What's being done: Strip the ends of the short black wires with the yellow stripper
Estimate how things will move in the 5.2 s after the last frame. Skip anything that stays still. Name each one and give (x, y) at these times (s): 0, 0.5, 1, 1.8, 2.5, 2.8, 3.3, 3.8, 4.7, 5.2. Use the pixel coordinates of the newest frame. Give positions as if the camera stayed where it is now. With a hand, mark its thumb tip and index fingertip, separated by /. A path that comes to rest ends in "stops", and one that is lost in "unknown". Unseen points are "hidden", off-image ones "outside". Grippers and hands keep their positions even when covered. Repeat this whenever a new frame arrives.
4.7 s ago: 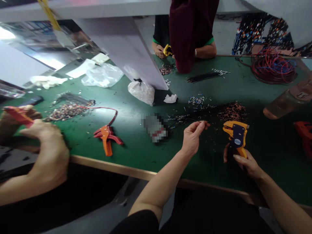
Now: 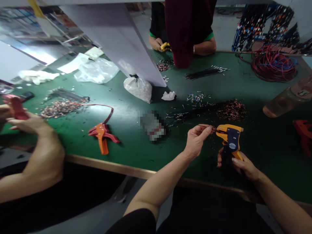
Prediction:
yellow and navy wire stripper: (232, 141) (233, 142) (234, 139) (235, 137) (233, 138) (235, 140) (242, 134) (233, 137) (233, 139) (232, 140)
short black wire: (203, 126) (203, 126) (203, 124) (197, 136) (197, 140) (199, 141) (197, 139) (201, 125) stops
left hand: (214, 128)/(211, 129) (214, 128)/(211, 129) (210, 124)/(207, 126) (216, 134)/(217, 135) (223, 141)/(224, 142) (224, 142)/(224, 143) (221, 138)/(222, 141) (210, 124)/(210, 128) (212, 127)/(211, 131) (210, 124)/(208, 128)
right hand: (232, 159)/(220, 155) (232, 158)/(224, 159) (233, 156)/(224, 155) (232, 155)/(221, 149) (228, 156)/(222, 155) (229, 155)/(224, 157) (234, 149)/(229, 149) (237, 155)/(224, 153) (232, 155)/(226, 158) (237, 158)/(221, 153)

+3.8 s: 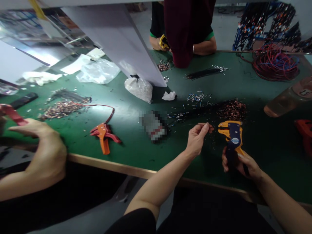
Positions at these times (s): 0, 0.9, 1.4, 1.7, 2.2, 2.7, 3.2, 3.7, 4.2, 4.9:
yellow and navy wire stripper: (234, 137) (233, 139) (232, 139) (231, 140) (231, 140) (232, 138) (238, 134) (243, 131) (241, 130) (264, 130)
short black wire: (201, 125) (204, 127) (203, 125) (204, 126) (204, 127) (203, 125) (197, 123) (215, 135) (221, 139) (192, 118)
left hand: (210, 124)/(210, 128) (212, 127)/(212, 131) (211, 124)/(208, 128) (212, 126)/(210, 129) (213, 127)/(211, 130) (212, 125)/(211, 130) (207, 121)/(206, 124) (224, 138)/(224, 140) (233, 146)/(233, 146) (196, 117)/(201, 121)
right hand: (238, 155)/(224, 153) (233, 155)/(226, 158) (237, 158)/(221, 153) (236, 158)/(220, 154) (234, 158)/(221, 158) (231, 153)/(227, 158) (236, 151)/(226, 148) (240, 150)/(226, 140) (236, 150)/(226, 144) (248, 143)/(242, 131)

